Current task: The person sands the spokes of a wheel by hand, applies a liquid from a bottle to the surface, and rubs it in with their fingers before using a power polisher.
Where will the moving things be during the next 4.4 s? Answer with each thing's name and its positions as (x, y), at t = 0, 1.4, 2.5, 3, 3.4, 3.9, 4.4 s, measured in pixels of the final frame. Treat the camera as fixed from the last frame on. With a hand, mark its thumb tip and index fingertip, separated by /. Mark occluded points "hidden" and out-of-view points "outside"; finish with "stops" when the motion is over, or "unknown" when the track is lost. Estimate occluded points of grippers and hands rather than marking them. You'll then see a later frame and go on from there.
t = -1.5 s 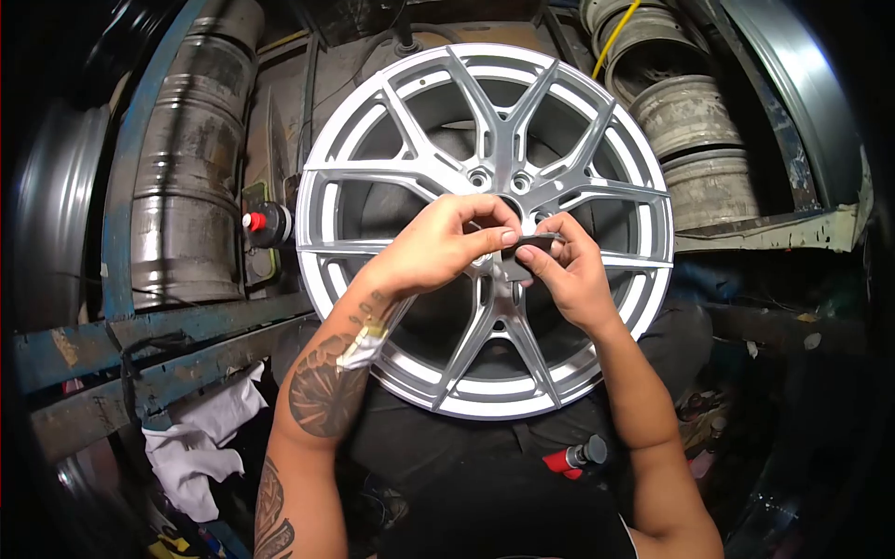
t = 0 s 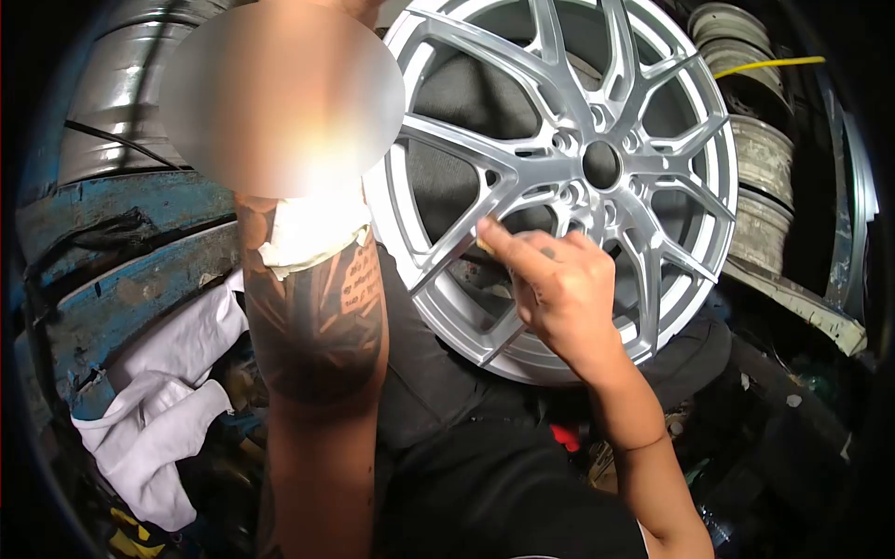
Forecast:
right hand: (518, 258)/(485, 229) (514, 257)/(488, 224) (499, 262)/(483, 239) (500, 262)/(484, 237) unknown

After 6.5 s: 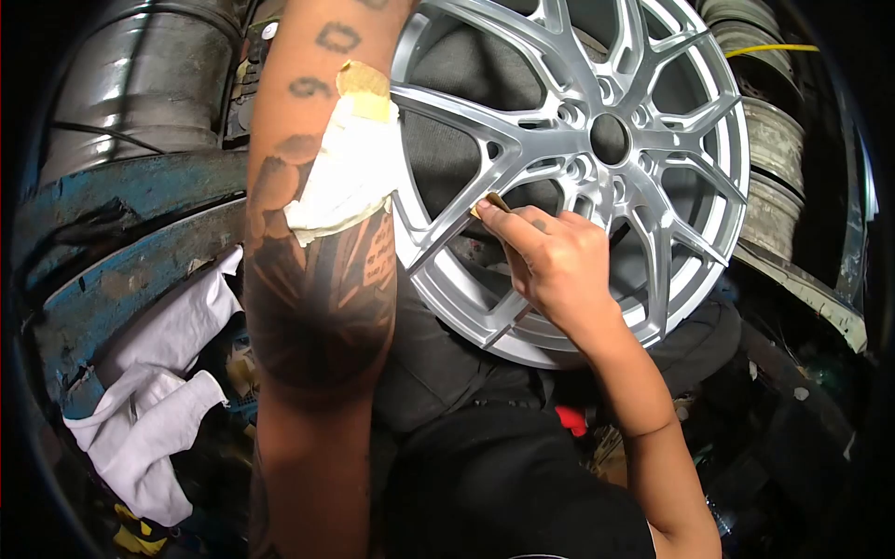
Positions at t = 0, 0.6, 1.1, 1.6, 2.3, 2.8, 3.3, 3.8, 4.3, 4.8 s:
folded yellow and grey sandpaper: hidden hidden (489, 209) (494, 202) (505, 195) (574, 234) (593, 244) (610, 252) (587, 243) (574, 260)

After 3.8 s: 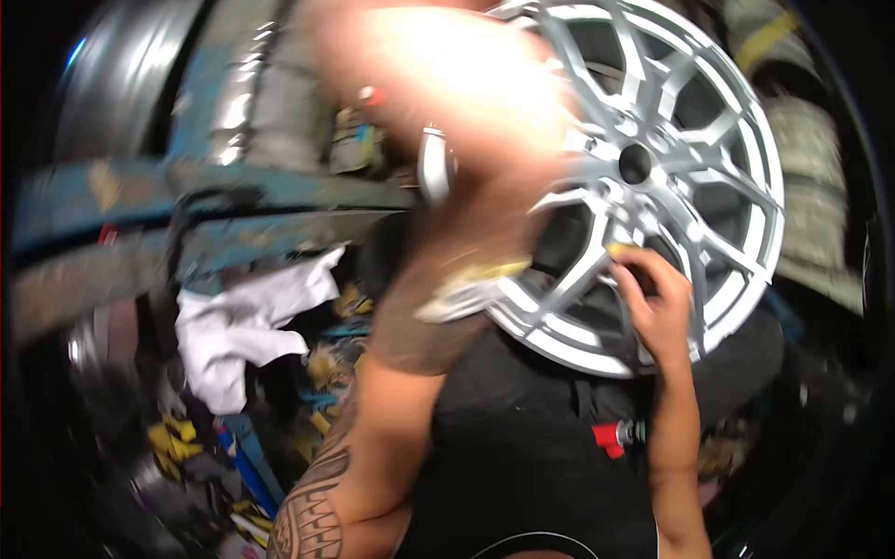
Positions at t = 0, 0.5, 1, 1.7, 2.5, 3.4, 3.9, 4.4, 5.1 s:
folded yellow and grey sandpaper: (617, 252) (606, 251) (585, 259) (519, 229) (521, 230) (516, 223) (517, 227) (522, 224) (509, 229)
left hand: (238, 506)/(447, 552) (699, 362)/(710, 361) (672, 389)/(680, 375) (695, 344)/(691, 336) (693, 339)/(686, 335) (698, 341)/(690, 342) (697, 345)/(688, 345) (695, 342)/(686, 338) (687, 346)/(681, 343)
right hand: (619, 270)/(621, 257) (604, 267)/(606, 260) (572, 274)/(579, 259) (535, 243)/(511, 215) (542, 245)/(506, 217) (542, 235)/(518, 210) (547, 231)/(520, 209) (548, 233)/(520, 210) (536, 235)/(506, 212)

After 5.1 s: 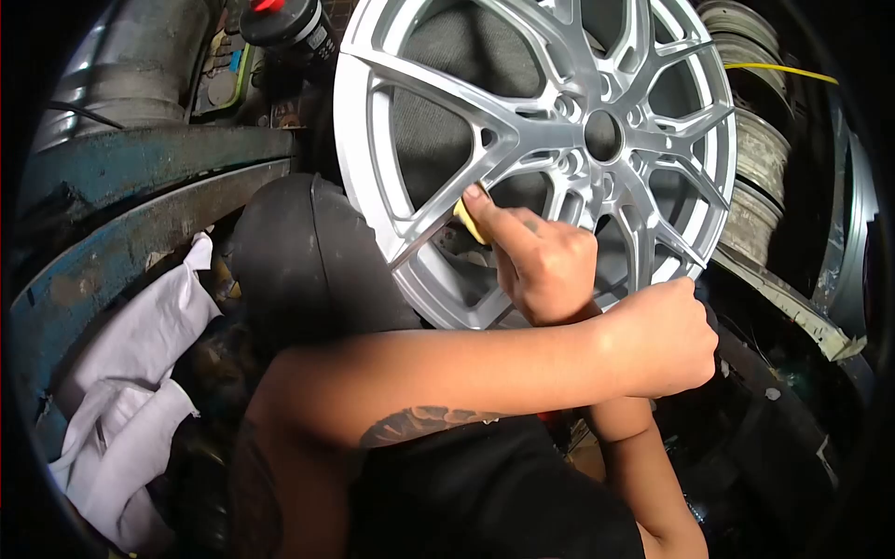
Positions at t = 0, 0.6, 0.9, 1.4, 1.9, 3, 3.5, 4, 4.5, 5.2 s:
folded yellow and grey sandpaper: (470, 214) (484, 209) (480, 209) (477, 226) (481, 221) (487, 219) (525, 196) (488, 196) (486, 198) (485, 202)
left hand: (666, 360)/(658, 355) (664, 362)/(654, 357) (670, 353)/(659, 351) (673, 368)/(664, 364) (678, 378)/(674, 368) (664, 390)/(668, 379) (666, 385)/(665, 374) (670, 384)/(666, 372) (663, 382)/(658, 372) (666, 385)/(658, 378)
right hand: (506, 224)/(472, 192) (521, 228)/(495, 190) (515, 227)/(484, 188) (513, 241)/(479, 206) (510, 235)/(483, 206) (510, 234)/(492, 207) (550, 202)/(508, 210) (508, 237)/(482, 201) stops

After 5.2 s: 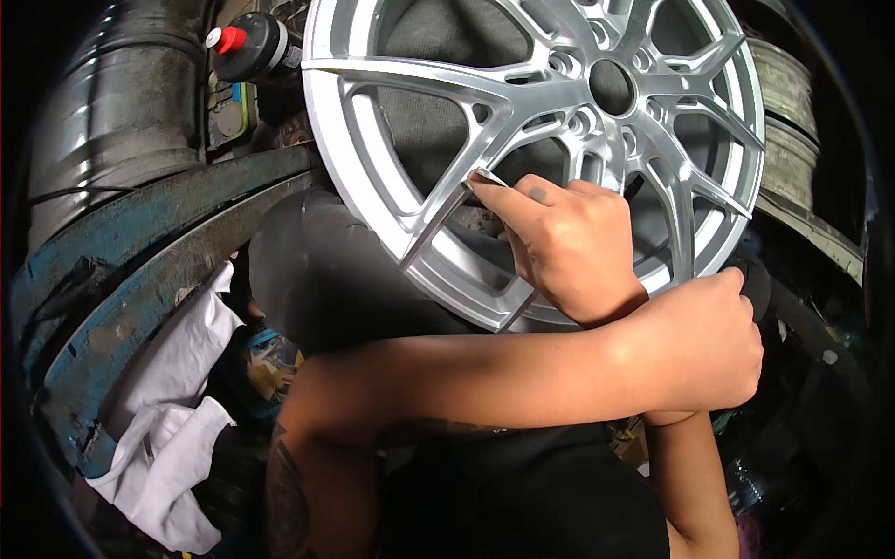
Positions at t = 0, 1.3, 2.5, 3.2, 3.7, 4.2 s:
folded yellow and grey sandpaper: (484, 179) (555, 203) (488, 172) (485, 170) (495, 172) (493, 184)
left hand: (715, 362)/(706, 353) (767, 516)/(751, 501) (649, 534)/(655, 525) (672, 513)/(681, 511) (727, 463)/(735, 463) (703, 424)/(714, 432)
right hand: (516, 219)/(481, 186) (570, 236)/(549, 207) (524, 216)/(488, 184) (517, 217)/(485, 184) (519, 212)/(487, 181) (515, 216)/(482, 187)

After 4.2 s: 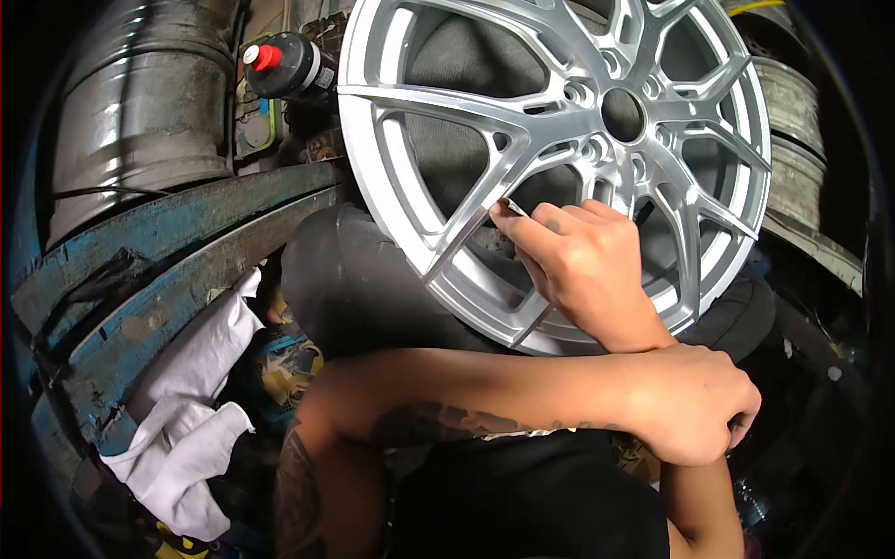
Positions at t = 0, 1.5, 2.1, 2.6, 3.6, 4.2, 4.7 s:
folded yellow and grey sandpaper: (510, 208) (571, 234) (562, 233) (492, 208) (582, 335) (458, 419) (460, 419)
left hand: (700, 434)/(712, 443) (643, 535)/(669, 524) (647, 533)/(645, 520) (591, 558)/(610, 548) (653, 502)/(660, 490) (303, 370)/(318, 366) (291, 352)/(276, 351)
right hand: (530, 238)/(500, 211) (560, 248)/(557, 226) (546, 244)/(555, 240) (532, 228)/(502, 209) (595, 344)/(584, 345) (477, 430)/(436, 438) (475, 431)/(447, 442)

